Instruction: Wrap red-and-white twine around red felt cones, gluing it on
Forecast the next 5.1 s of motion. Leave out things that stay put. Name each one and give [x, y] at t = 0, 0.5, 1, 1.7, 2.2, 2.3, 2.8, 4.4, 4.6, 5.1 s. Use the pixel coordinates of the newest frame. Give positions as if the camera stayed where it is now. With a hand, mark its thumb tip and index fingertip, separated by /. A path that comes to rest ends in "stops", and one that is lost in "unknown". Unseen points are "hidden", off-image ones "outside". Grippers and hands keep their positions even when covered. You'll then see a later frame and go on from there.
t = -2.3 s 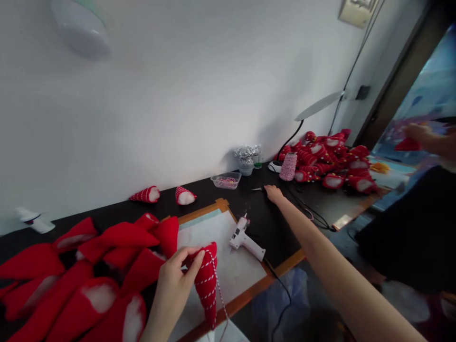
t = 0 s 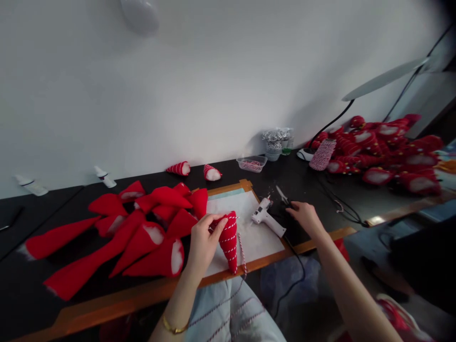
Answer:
red felt cone wrapped in twine: [229, 239] [232, 242] [238, 244] stops
white hot glue gun: [266, 216] [266, 216] [266, 216] [266, 216] [266, 216] [266, 213] [276, 236] [285, 262] [279, 262] [274, 259]
red-and-white twine strand: [243, 261] [244, 262] [244, 270] stops
left hand: [225, 220]/[224, 220] [231, 223]/[234, 220] [238, 227]/[238, 225] [241, 231]/[236, 226] [236, 228]/[232, 222] [236, 230]/[232, 223] [235, 230]/[233, 225] stops
right hand: [286, 204]/[291, 209] [241, 224]/[235, 225] [243, 222]/[243, 230] [244, 229]/[244, 234] [265, 216]/[270, 205] [269, 224]/[271, 211] [273, 248]/[267, 252] [273, 273]/[270, 277] [269, 274]/[268, 277] [266, 268]/[266, 277]

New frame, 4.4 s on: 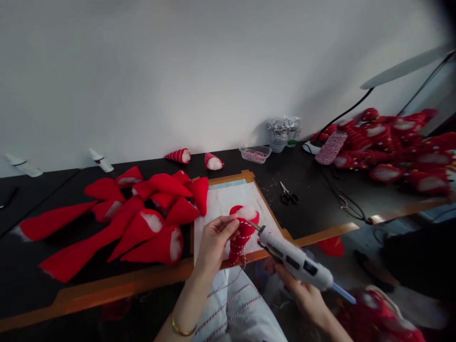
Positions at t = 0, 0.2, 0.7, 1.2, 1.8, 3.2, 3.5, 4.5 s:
white hot glue gun: [296, 261] [289, 260] [283, 258] [285, 250] [289, 210] [261, 214] stops
left hand: [239, 222]/[237, 217] [239, 221]/[235, 216] [239, 221]/[236, 218] [238, 222]/[236, 219] [244, 212]/[242, 208] [238, 203]/[237, 209] stops
right hand: [275, 267]/[270, 269] [271, 267]/[268, 269] [267, 262]/[266, 270] [271, 257]/[270, 267] [262, 217]/[264, 216] [253, 232]/[255, 240] [254, 230]/[255, 240] [255, 228]/[253, 242]

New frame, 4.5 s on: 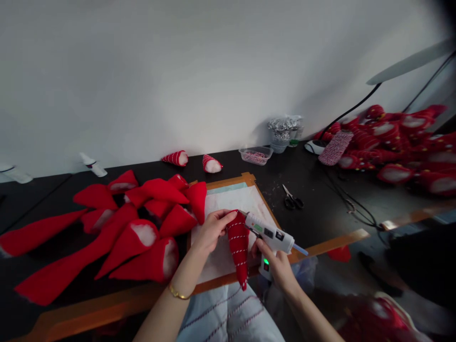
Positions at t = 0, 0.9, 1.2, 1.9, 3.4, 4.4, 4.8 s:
red felt cone wrapped in twine: [239, 245] [256, 218] [256, 233] [230, 233] [219, 235] stops
white hot glue gun: [270, 236] [338, 251] [309, 251] [271, 246] [250, 237] stops
left hand: [238, 214]/[238, 218] [264, 233]/[273, 229] [259, 220]/[253, 213] [232, 212]/[231, 206] [212, 206]/[215, 210] stops
right hand: [258, 240]/[255, 256] [318, 249]/[309, 253] [285, 250]/[280, 249] [253, 251]/[248, 250] [235, 244]/[232, 243] [236, 242]/[234, 249] [236, 242]/[234, 249]

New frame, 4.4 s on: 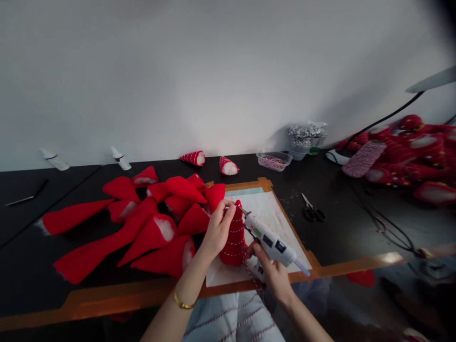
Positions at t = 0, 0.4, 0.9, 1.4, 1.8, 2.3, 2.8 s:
red felt cone wrapped in twine: [234, 237] [234, 238] [235, 238] [235, 238] [234, 239] [254, 245] [186, 167]
white hot glue gun: [269, 242] [269, 243] [270, 242] [270, 241] [283, 241] [289, 203] [325, 228]
left hand: [234, 205]/[236, 211] [235, 206]/[237, 210] [236, 206]/[237, 211] [236, 206]/[237, 212] [240, 209]/[232, 213] [255, 218]/[240, 218] [235, 173]/[230, 164]
right hand: [255, 247]/[251, 254] [255, 246]/[251, 254] [255, 244]/[252, 256] [254, 244]/[253, 259] [262, 238]/[258, 246] [266, 209]/[265, 209] [299, 223]/[292, 226]

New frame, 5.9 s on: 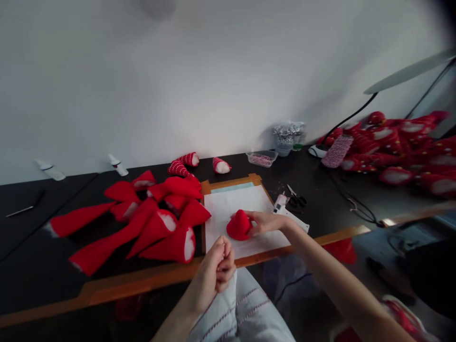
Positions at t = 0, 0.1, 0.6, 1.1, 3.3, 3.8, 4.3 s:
white hot glue gun: [286, 209] [286, 209] [286, 209] [286, 209] hidden [267, 241] [266, 239]
red-and-white twine strand: [234, 299] [234, 298] [235, 289] [221, 256] [217, 264] stops
left hand: [229, 242]/[224, 259] [231, 233]/[233, 245] [241, 219]/[235, 207] [246, 221]/[232, 208] [246, 213]/[241, 212] stops

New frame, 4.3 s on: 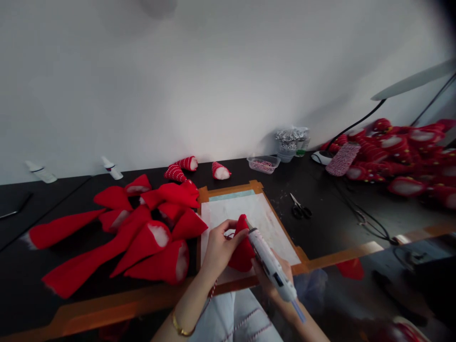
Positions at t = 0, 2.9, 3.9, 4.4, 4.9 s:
plain red felt cone: [242, 246] hidden [252, 269] stops
white hot glue gun: [271, 263] hidden [276, 253] [275, 252] [295, 285]
red-and-white twine strand: [213, 289] [215, 305] [215, 289] [236, 260] [236, 261]
left hand: [247, 230]/[243, 229] [249, 248]/[251, 255] [246, 236]/[242, 239] [246, 231]/[241, 237] [245, 228]/[241, 236]

